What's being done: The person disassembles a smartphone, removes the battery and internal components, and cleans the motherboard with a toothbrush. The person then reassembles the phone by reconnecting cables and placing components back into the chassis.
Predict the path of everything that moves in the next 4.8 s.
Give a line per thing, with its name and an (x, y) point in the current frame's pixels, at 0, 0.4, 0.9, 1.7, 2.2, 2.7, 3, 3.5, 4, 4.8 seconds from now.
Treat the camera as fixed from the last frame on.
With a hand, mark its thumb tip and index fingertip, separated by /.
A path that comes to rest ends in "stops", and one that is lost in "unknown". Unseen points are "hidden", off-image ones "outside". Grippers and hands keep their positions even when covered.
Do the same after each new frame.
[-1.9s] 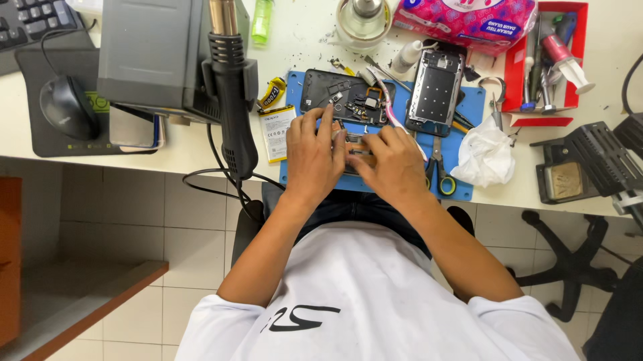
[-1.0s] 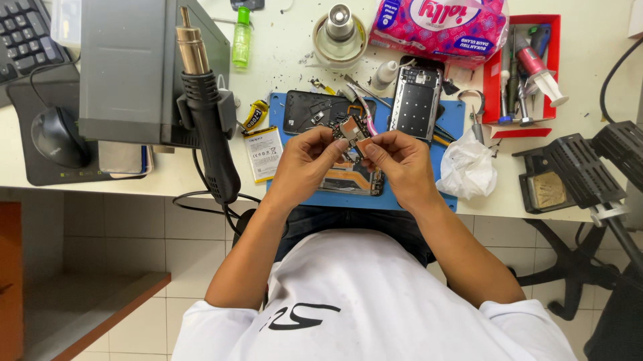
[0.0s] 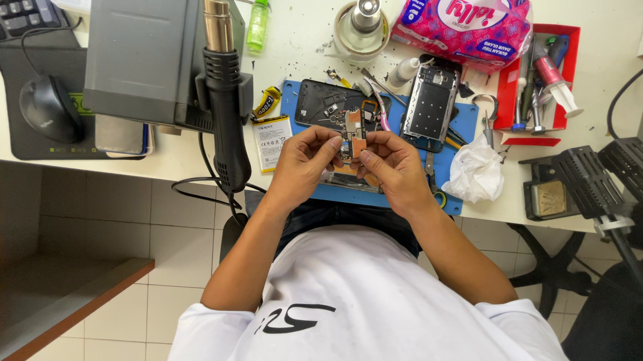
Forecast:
phone motherboard with copper shields: (352, 135) (358, 132) (358, 134) (357, 136) (358, 134) (387, 120) (379, 122) (394, 129) (353, 151) (354, 144)
left hand: (338, 141)/(343, 141) (336, 139)/(345, 138) (337, 139)/(344, 138) (333, 137)/(341, 136) (338, 135)/(346, 132) (312, 120)/(321, 110) (316, 126)/(322, 114) (345, 145)/(349, 133) (333, 140)/(352, 125) (335, 135)/(350, 125)
right hand: (364, 152)/(362, 140) (364, 153)/(365, 143) (358, 158)/(360, 148) (363, 153)/(363, 129) (359, 154)/(362, 125) (386, 136)/(390, 118) (386, 141)/(386, 135) (393, 136)/(394, 139) (366, 149)/(366, 145) (369, 148)/(369, 143)

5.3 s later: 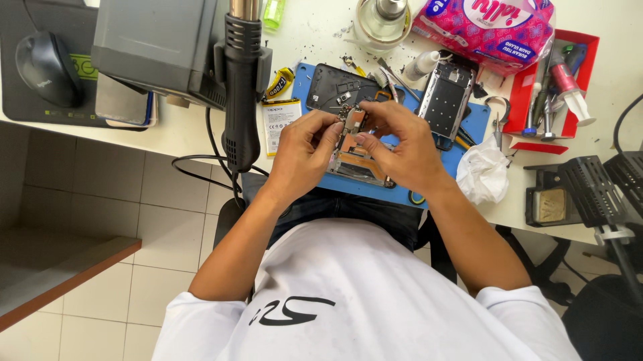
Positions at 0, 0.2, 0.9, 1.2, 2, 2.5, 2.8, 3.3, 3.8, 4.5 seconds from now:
phone motherboard with copper shields: (349, 131) (343, 133) (330, 136) (328, 139) (341, 139) (340, 142) stops
left hand: (335, 120)/(343, 129) (334, 122)/(341, 128) (322, 132)/(321, 134) (331, 137)/(320, 129) (326, 132)/(321, 115) (337, 144)/(335, 125) (335, 149)/(329, 118) (338, 151)/(332, 122) stops
right hand: (356, 132)/(363, 104) (359, 118)/(357, 111) (338, 118)/(334, 119) (339, 118)/(336, 120) (350, 120)/(346, 118) (349, 124)/(346, 121) (345, 123)/(336, 121) (349, 123)/(342, 121) (348, 127)/(340, 125) (358, 146)/(357, 137)

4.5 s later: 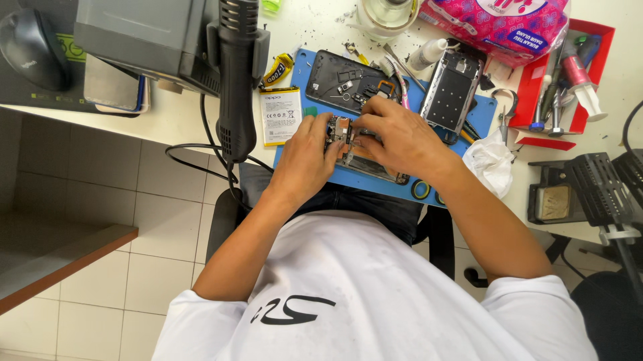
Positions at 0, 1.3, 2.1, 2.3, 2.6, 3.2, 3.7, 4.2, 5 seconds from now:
left hand: (338, 143)/(330, 115) (338, 147)/(332, 122) (338, 148)/(330, 123) (337, 148)/(329, 123) (335, 148)/(326, 124) (338, 146)/(333, 120) (336, 141)/(335, 121) (339, 141)/(340, 119) (344, 162)/(342, 116)

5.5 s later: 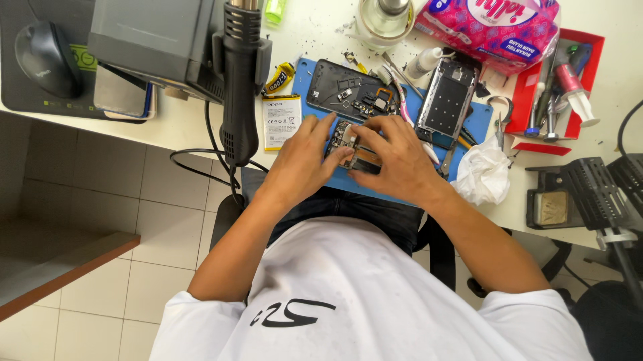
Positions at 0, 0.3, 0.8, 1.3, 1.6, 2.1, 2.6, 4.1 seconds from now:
phone motherboard with copper shields: (343, 141) (358, 102) (363, 97) (358, 100) (355, 102) (352, 104) (343, 113) (357, 116)
phone chassis with orange flex cables: (363, 151) (375, 117) (369, 130) (360, 136) (355, 140) (348, 143) (343, 150) (344, 153)
left hand: (348, 150)/(333, 116) (319, 105)/(353, 93) (333, 93)/(356, 105) (333, 84)/(363, 70) (328, 84)/(361, 74) (321, 83)/(348, 70) (301, 86)/(342, 70) (334, 92)/(351, 77)
right hand: (353, 169)/(351, 128) (354, 136)/(377, 92) (376, 101)/(388, 75) (364, 113)/(368, 85) (359, 115)/(368, 87) (353, 117)/(365, 94) (360, 122)/(344, 96) (369, 134)/(361, 99)

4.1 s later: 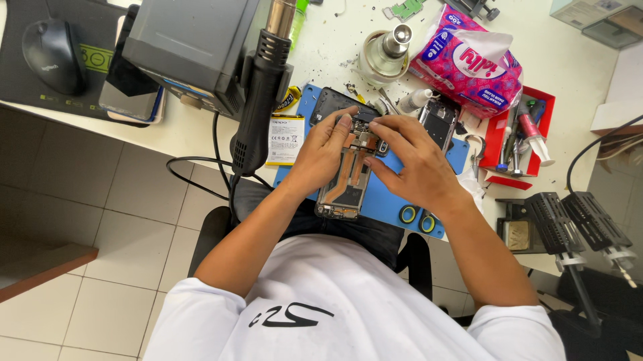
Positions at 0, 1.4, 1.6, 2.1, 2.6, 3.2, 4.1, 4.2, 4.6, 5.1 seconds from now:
phone motherboard with copper shields: (362, 138) (361, 129) (368, 129) (375, 133) (373, 138) (349, 152) (350, 172) stops
phone chassis with orange flex cables: (348, 170) (354, 165) (363, 164) (374, 167) (377, 170) (369, 166) (367, 178) stops
left hand: (344, 115)/(357, 104) (359, 126)/(358, 102) (358, 126)/(365, 110) (369, 133)/(379, 121) (366, 140)/(373, 134) (349, 159)/(340, 138) (344, 135)/(344, 123) (344, 128)/(344, 118) (345, 123)/(342, 116) (342, 115)/(338, 117)
right hand: (370, 155)/(368, 123) (373, 138)/(376, 126) (380, 124)/(378, 121) (386, 126)/(385, 124) (381, 129)/(381, 125) (358, 192)/(367, 138) (355, 199)/(359, 164) stops

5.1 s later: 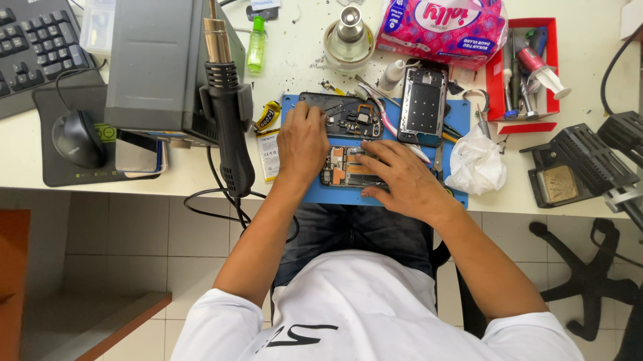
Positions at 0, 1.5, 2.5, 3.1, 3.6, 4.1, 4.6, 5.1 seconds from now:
left hand: (322, 116)/(320, 119) (339, 157)/(342, 156) (332, 153)/(335, 146) (329, 149)/(339, 142) (335, 150)/(338, 151) (334, 154)/(337, 151) (328, 163)/(333, 155) (324, 170)/(327, 167)
right hand: (358, 193)/(355, 157) (343, 158)/(343, 157) (338, 152)/(336, 150) (346, 154)/(341, 158) (346, 153)/(339, 154) (341, 156)/(338, 150) (336, 163)/(335, 152) (347, 170)/(343, 163)

